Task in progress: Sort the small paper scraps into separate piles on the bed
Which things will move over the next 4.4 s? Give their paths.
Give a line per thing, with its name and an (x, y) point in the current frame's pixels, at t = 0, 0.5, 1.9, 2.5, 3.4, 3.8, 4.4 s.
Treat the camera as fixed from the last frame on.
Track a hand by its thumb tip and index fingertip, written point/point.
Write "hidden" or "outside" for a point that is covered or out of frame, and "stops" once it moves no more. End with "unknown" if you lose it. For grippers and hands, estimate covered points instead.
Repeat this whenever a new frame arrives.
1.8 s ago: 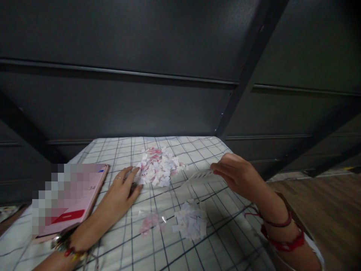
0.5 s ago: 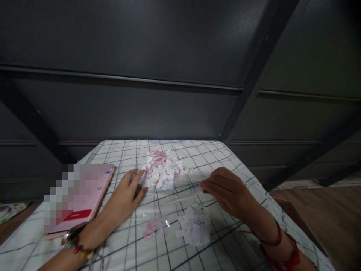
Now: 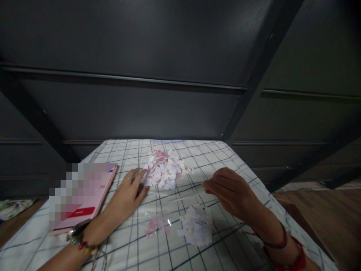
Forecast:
clear plastic ruler: (189, 193) (178, 204) (189, 190) (190, 192) (182, 186) (189, 185) (190, 181)
right hand: (207, 188)/(202, 190) (200, 195)/(193, 198) (211, 186)/(204, 188) (209, 184)/(203, 183) (205, 182)/(197, 182) (213, 179)/(204, 178) (215, 177)/(206, 177)

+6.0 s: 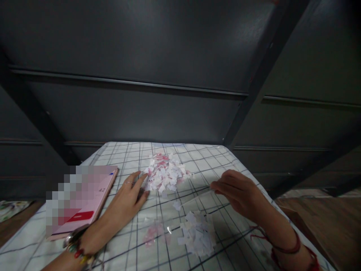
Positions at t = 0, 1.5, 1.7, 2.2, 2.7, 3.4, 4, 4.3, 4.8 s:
clear plastic ruler: (195, 196) (198, 197) (196, 198) (202, 201) (191, 179) (190, 191) (185, 211) (185, 209) (190, 198)
small white paper scrap: (177, 205) (185, 211) (186, 211) hidden hidden hidden hidden hidden hidden
right hand: (217, 188)/(209, 189) (218, 186)/(211, 189) (215, 188)/(211, 195) (219, 184)/(215, 190) (213, 177)/(206, 183) (216, 186)/(211, 192) (210, 205)/(202, 204) (206, 202)/(199, 202) (213, 187)/(208, 195)

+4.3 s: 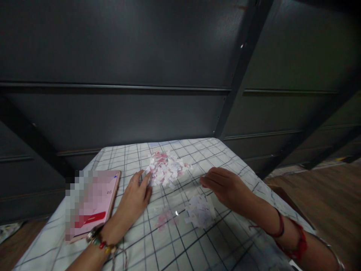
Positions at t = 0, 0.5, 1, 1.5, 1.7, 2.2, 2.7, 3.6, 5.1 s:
clear plastic ruler: (190, 191) (192, 182) (208, 186) (205, 160) (202, 162) (201, 162) (204, 162) (205, 167) (209, 171)
small bunch of white paper scraps: hidden hidden hidden hidden hidden hidden (195, 170) (199, 171) (202, 179)
left hand: (149, 185)/(151, 173) (149, 185)/(151, 174) (151, 185)/(152, 173) (156, 186)/(156, 172) stops
right hand: (206, 182)/(201, 184) (210, 170)/(207, 178) (221, 173)/(217, 180) (216, 156)/(212, 157) (213, 157)/(209, 158) (213, 158)/(209, 159) (217, 158)/(211, 159) (222, 161)/(214, 164) (224, 164)/(219, 165)

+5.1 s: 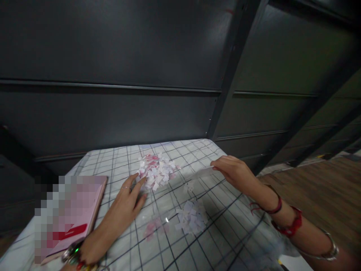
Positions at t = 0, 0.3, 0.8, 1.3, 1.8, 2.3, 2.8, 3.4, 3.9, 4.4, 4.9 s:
clear plastic ruler: (199, 175) (189, 172) (189, 173) (188, 174) (184, 173) (185, 177) (192, 178) (181, 185) (182, 186) (177, 185) (173, 185)
small bunch of white paper scraps: (188, 187) (189, 194) stops
left hand: (144, 193)/(146, 179) (144, 194)/(146, 179) (144, 193)/(146, 179) (144, 193)/(147, 179) (144, 193)/(146, 179) (144, 194)/(147, 180) (144, 194)/(146, 180) (144, 194)/(146, 180) (144, 195)/(147, 182) (153, 204)/(161, 195) (154, 207)/(162, 199)
right hand: (215, 167)/(209, 168) (207, 165)/(200, 168) (210, 166)/(201, 170) (209, 166)/(202, 170) (204, 165)/(196, 169) (205, 168)/(200, 174) (210, 169)/(205, 173) (199, 175)/(197, 180) (200, 177)/(198, 181) (196, 175)/(196, 182) (193, 177)/(188, 181)

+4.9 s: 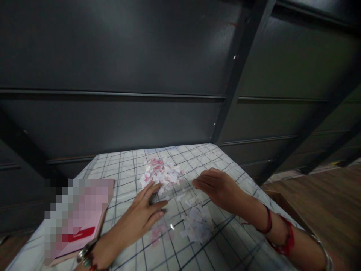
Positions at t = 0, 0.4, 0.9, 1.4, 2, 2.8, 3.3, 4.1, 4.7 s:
clear plastic ruler: (180, 190) (179, 188) (183, 188) (180, 189) (175, 190) (172, 193) (171, 192) (188, 191) (187, 189)
left hand: (161, 212)/(168, 204) (161, 212)/(167, 205) (160, 211)/(167, 205) (159, 210)/(166, 206) (159, 210)/(165, 206) (157, 211)/(162, 204) (154, 203)/(156, 199) (162, 211)/(169, 203) (161, 208)/(164, 203)
right hand: (200, 183)/(195, 187) (199, 180)/(195, 187) (202, 179)/(200, 185) (200, 180)/(199, 187) (197, 180)/(193, 188) (197, 180)/(193, 189) (190, 182)/(189, 189) (204, 182)/(205, 187) (204, 181)/(205, 186)

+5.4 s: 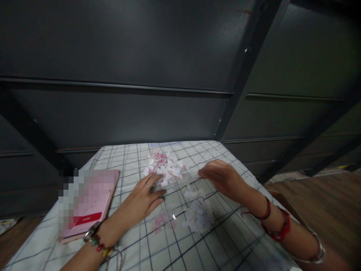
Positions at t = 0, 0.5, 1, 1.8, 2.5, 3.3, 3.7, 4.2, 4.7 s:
clear plastic ruler: (186, 181) (188, 180) (191, 182) (207, 197) (198, 170) (199, 177) (199, 181) (194, 181) (186, 185)
left hand: (162, 199)/(167, 194) (161, 197)/(166, 189) (160, 198)/(167, 188) (155, 189)/(156, 171) (152, 188)/(150, 171) unknown
right hand: (203, 174)/(199, 178) (209, 171)/(202, 177) (212, 172)/(205, 178) (223, 182)/(218, 188) (221, 165)/(211, 168) (222, 168)/(213, 173) (220, 176)/(214, 180) (215, 176)/(210, 182) (208, 181)/(202, 186)

